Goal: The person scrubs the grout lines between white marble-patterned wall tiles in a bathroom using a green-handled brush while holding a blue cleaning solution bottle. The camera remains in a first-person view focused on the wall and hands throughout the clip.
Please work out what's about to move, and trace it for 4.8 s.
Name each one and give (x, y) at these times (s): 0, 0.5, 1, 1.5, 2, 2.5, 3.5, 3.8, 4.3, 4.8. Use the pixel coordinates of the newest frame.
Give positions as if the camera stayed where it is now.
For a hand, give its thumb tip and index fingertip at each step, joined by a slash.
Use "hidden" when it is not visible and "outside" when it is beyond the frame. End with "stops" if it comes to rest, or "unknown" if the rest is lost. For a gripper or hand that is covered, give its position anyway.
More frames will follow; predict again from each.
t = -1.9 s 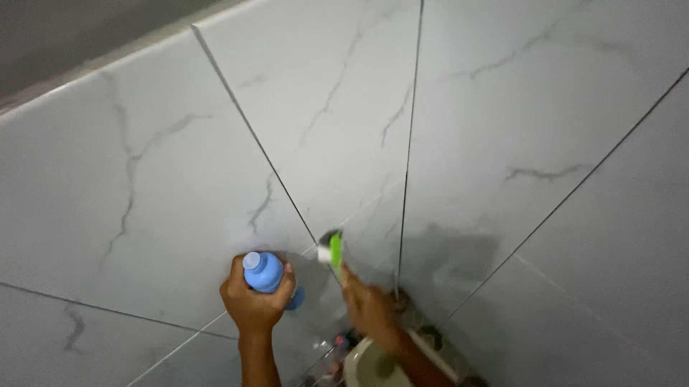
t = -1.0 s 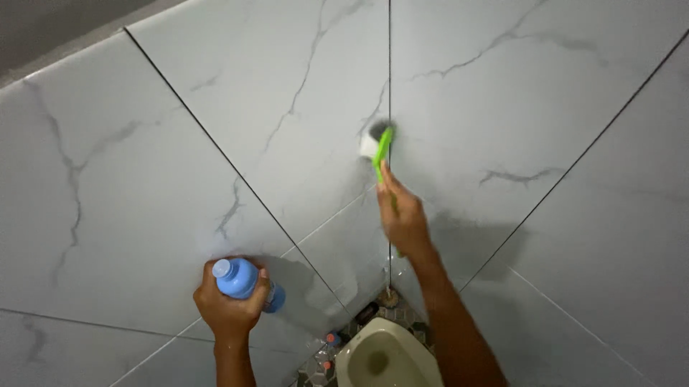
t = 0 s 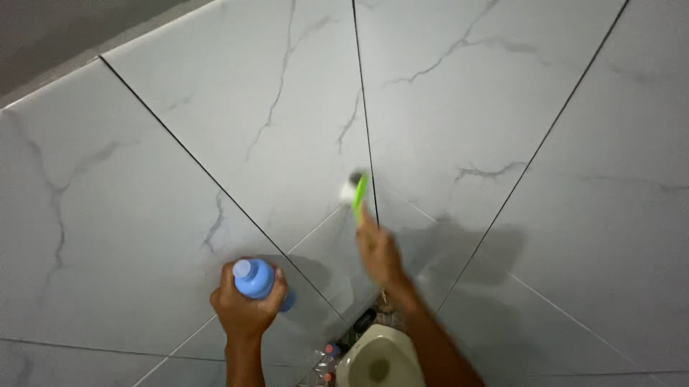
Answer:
blue cleaning solution bottle: (257, 281) (264, 265) (265, 265) (265, 265) (266, 263) (266, 266) (267, 263) (268, 264) (265, 269) (268, 273)
green-handled scrub brush: (358, 199) (370, 204) (372, 212) (370, 207) (376, 200) (366, 142) (367, 162) (359, 85) (346, 99) (349, 215)
left hand: (282, 270)/(252, 267) (287, 253)/(258, 259) (287, 253)/(259, 253) (286, 257)/(258, 255) (287, 256)/(259, 254) (287, 255)/(260, 253) (287, 255)/(261, 253) (289, 258)/(261, 254) (289, 261)/(261, 256) (286, 267)/(260, 259)
right hand: (360, 230)/(361, 206) (374, 227)/(375, 205) (377, 231)/(375, 212) (377, 233)/(375, 212) (387, 227)/(381, 215) (377, 179)/(370, 159) (374, 192)/(370, 174) (370, 136)/(365, 112) (355, 146)/(353, 119) (357, 248)/(353, 225)

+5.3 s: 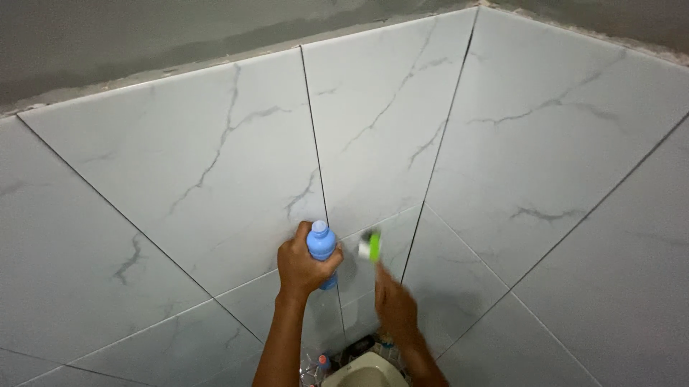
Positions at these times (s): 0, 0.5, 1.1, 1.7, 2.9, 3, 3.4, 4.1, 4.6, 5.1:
blue cleaning solution bottle: (322, 247) (322, 247) (295, 245) (293, 240) (294, 241) (293, 241) (292, 243) stops
green-handled scrub brush: (374, 253) (351, 198) (342, 160) (344, 150) (341, 203) (336, 134) (341, 224) (337, 194) (352, 58) (338, 162)
left hand: (341, 247)/(319, 240) (339, 249)/(321, 235) (316, 243)/(294, 231) (314, 239)/(290, 233) (313, 240)/(291, 230) (313, 239)/(291, 229) (314, 241)/(288, 236) (313, 244)/(289, 236) stops
right hand: (378, 276)/(379, 258) (361, 235)/(358, 211) (350, 207)/(346, 178) (351, 200)/(352, 167) (347, 239)/(346, 215) (342, 185)/(343, 154) (346, 257)/(347, 228) (344, 234)/(346, 201) (367, 123)/(363, 78) (359, 203)/(353, 173)

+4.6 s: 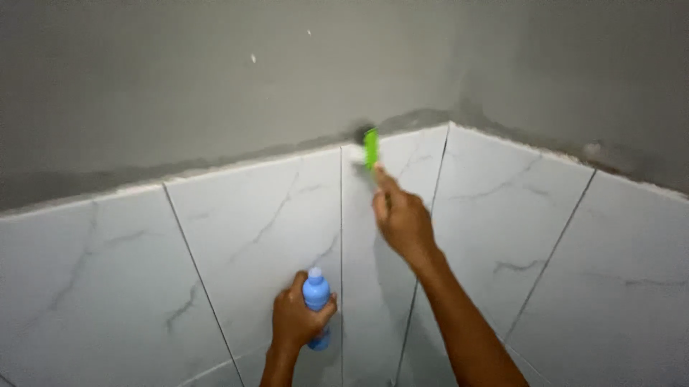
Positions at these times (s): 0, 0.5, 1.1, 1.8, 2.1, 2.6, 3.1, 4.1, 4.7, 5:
green-handled scrub brush: (371, 156) (357, 227) (371, 252) (430, 211) (350, 281) (354, 290) (373, 255) (355, 241) (363, 283) (371, 152)
right hand: (382, 198)/(378, 168) (374, 260)/(368, 236) (382, 285)/(379, 262) (429, 238)/(428, 226) (357, 310)/(359, 289) (362, 315)/(363, 298) (377, 287)/(378, 268) (363, 273)/(364, 247) (367, 308)/(371, 288) (376, 190)/(380, 177)

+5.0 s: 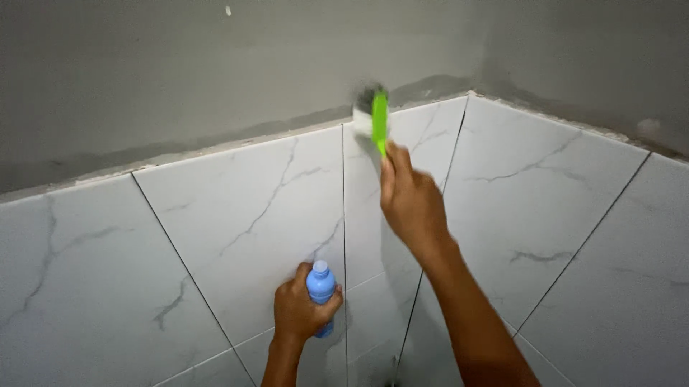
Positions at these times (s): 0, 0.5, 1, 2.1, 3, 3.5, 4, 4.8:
blue cleaning solution bottle: (321, 289) (322, 286) (324, 286) (322, 286) (341, 264) stops
green-handled scrub brush: (379, 130) (387, 214) (382, 300) (402, 145) (393, 268) (415, 154) (426, 168) (448, 130)
left hand: (340, 288)/(320, 281) (340, 286)/(319, 279) (341, 287)/(320, 277) (346, 286)/(322, 282) (362, 262)/(339, 252) (363, 261)/(339, 252) (362, 262)/(341, 251) (362, 259)/(340, 257)
right hand: (385, 173)/(388, 158) (393, 246)/(397, 226) (386, 319)/(388, 304) (407, 185)/(408, 167) (394, 288)/(400, 275) (416, 187)/(421, 177) (425, 196)/(426, 196) (447, 159)/(442, 160)

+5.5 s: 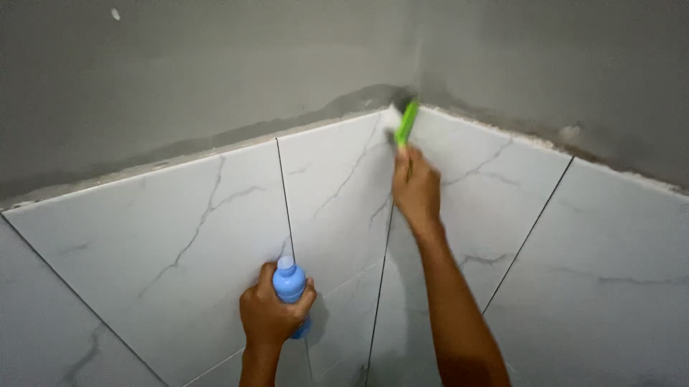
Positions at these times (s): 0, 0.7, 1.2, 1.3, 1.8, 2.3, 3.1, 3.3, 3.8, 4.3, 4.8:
blue cleaning solution bottle: (290, 288) (288, 290) (288, 289) (287, 290) (289, 289) (289, 288) (296, 289) (298, 286) (297, 290) (282, 305) (261, 307)
green-handled scrub brush: (404, 131) (401, 147) (384, 266) (386, 230) (386, 244) (390, 210) (372, 212) (367, 314) (340, 248) (324, 200) (336, 335)
left hand: (310, 283)/(284, 277) (311, 285)/(285, 281) (309, 285)/(283, 282) (309, 286)/(284, 280) (313, 284)/(286, 279) (313, 285)/(286, 279) (316, 284)/(291, 277) (315, 284)/(292, 275) (316, 288)/(291, 278) (305, 303)/(278, 301) (280, 301)/(253, 299)
right hand: (400, 163)/(396, 163) (400, 175)/(397, 176) (384, 281)/(380, 281) (387, 250)/(383, 257) (387, 262)/(384, 260) (387, 231)/(381, 231) (370, 231)/(371, 227) (364, 324)/(366, 325) (341, 272)/(345, 260) (325, 234)/(327, 227) (342, 379)/(339, 346)

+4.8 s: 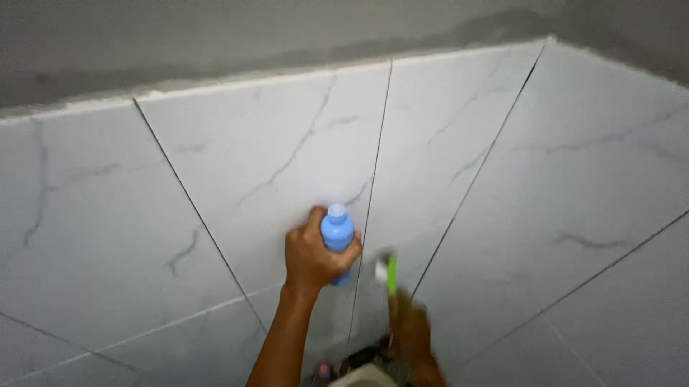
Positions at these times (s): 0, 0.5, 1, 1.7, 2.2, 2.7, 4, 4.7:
blue cleaning solution bottle: (338, 235) (339, 232) (338, 234) (339, 236) (339, 236) (340, 233) (345, 187) (342, 178)
green-handled scrub brush: (391, 278) (379, 266) (392, 185) (397, 121) (389, 215) (388, 211) (476, 68) (513, 76)
left hand: (357, 234)/(331, 226) (357, 231)/(336, 220) (360, 233)/(335, 220) (359, 237)/(335, 223) (359, 237)/(336, 223) (360, 234)/(336, 223) (368, 189)/(340, 170) (364, 177)/(334, 161)
right hand: (390, 319)/(392, 289) (375, 278)/(383, 274) (389, 213)/(395, 200) (392, 155)/(398, 142) (387, 237)/(395, 225) (392, 237)/(397, 226) (475, 102)/(474, 103) (492, 110)/(489, 108)

